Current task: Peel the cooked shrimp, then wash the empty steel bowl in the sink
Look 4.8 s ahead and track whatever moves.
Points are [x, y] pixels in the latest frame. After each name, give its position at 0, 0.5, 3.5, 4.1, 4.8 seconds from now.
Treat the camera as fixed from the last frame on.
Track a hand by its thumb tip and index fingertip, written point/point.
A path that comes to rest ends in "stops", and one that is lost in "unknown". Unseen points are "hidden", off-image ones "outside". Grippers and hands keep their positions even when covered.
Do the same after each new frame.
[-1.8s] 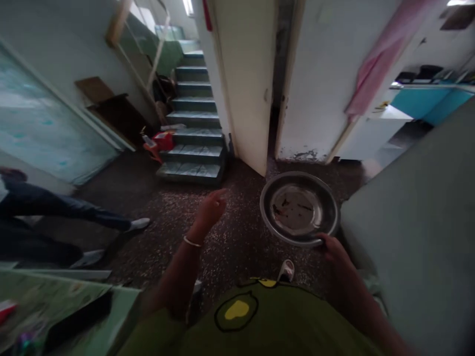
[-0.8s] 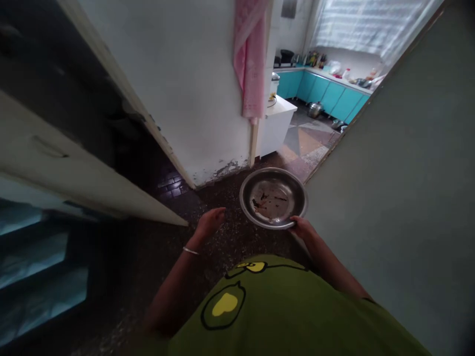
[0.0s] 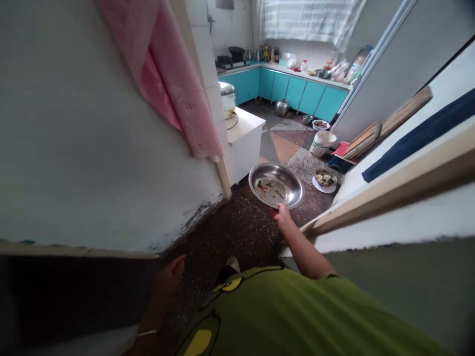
wide steel bowl: [275, 186] [282, 152] [220, 73] [187, 72] [172, 81]
right hand: [273, 207]/[277, 206] [287, 168]/[289, 168] [231, 76]/[231, 78] [197, 67]/[196, 68] [163, 77]/[160, 78]

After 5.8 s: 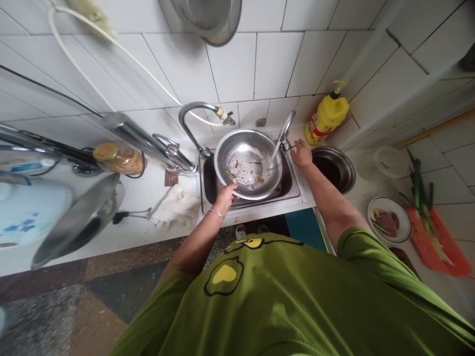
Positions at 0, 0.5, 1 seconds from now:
wide steel bowl: [248, 164] [261, 179] [259, 163]
left hand: [238, 185]/[236, 181] [243, 200]/[240, 197] [247, 189]/[244, 186]
right hand: [292, 150]/[294, 143] [288, 177]/[292, 172] [305, 158]/[302, 157]

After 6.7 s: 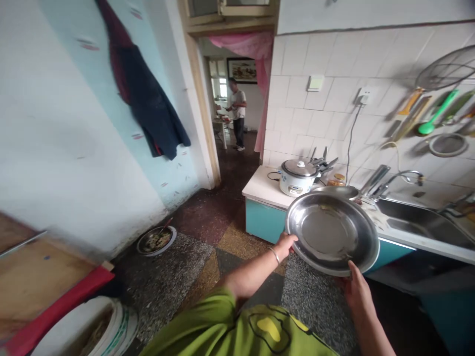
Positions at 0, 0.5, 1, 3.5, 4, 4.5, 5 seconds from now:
wide steel bowl: [332, 232] [428, 280] outside [418, 204] stops
left hand: [301, 238]/[297, 239] [367, 264]/[360, 261] [435, 265]/[434, 266] [436, 232]/[433, 224] [420, 229]/[422, 225] [416, 227]/[416, 223] [411, 225]/[409, 223]

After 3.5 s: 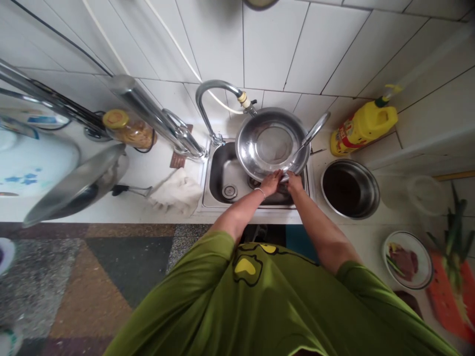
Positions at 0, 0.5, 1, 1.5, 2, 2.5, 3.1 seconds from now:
wide steel bowl: [272, 145] [270, 146] [271, 148] [272, 150] [274, 151] [275, 151] [281, 167]
left hand: [277, 186]/[282, 173] [266, 183]/[274, 173] [261, 182]/[268, 172] [257, 180]/[263, 173] [255, 177]/[260, 172] [254, 178]/[259, 173] [248, 165]/[247, 167]
right hand: [286, 168]/[287, 169] [282, 173]/[284, 173] [286, 171]/[287, 171] [291, 167]/[293, 171] [297, 164]/[297, 166] [299, 165]/[298, 167] [303, 173]/[307, 163]

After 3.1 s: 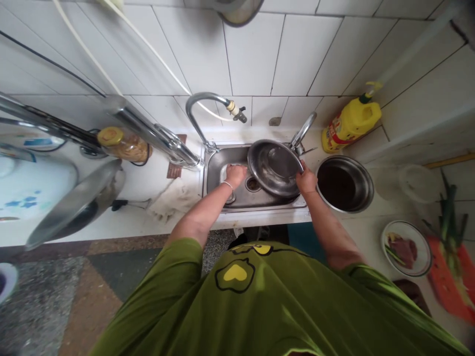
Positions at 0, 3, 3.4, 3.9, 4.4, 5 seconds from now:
wide steel bowl: [276, 168] [74, 219] [84, 211] stops
smaller steel basin: [76, 203] [83, 210] [94, 204] stops
small gray dishrag: hidden [271, 189] [271, 189] [267, 186] [249, 175] [245, 194]
left hand: [244, 169]/[243, 171] [81, 254]/[94, 247] [149, 237]/[155, 233] [212, 203]/[207, 193] stops
right hand: [298, 172]/[301, 162] [122, 212]/[127, 204] [243, 192]/[244, 189] [269, 189]/[268, 184] [252, 175]/[249, 175] [248, 193]/[242, 194]

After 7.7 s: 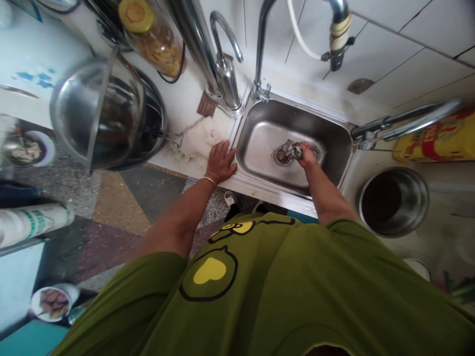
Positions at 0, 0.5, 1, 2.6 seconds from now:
small gray dishrag: [292, 151] [327, 149] [293, 168] [326, 147]
right hand: [293, 140]/[298, 145] [338, 134]/[325, 142] [284, 153]/[286, 159] [324, 138]/[321, 142]

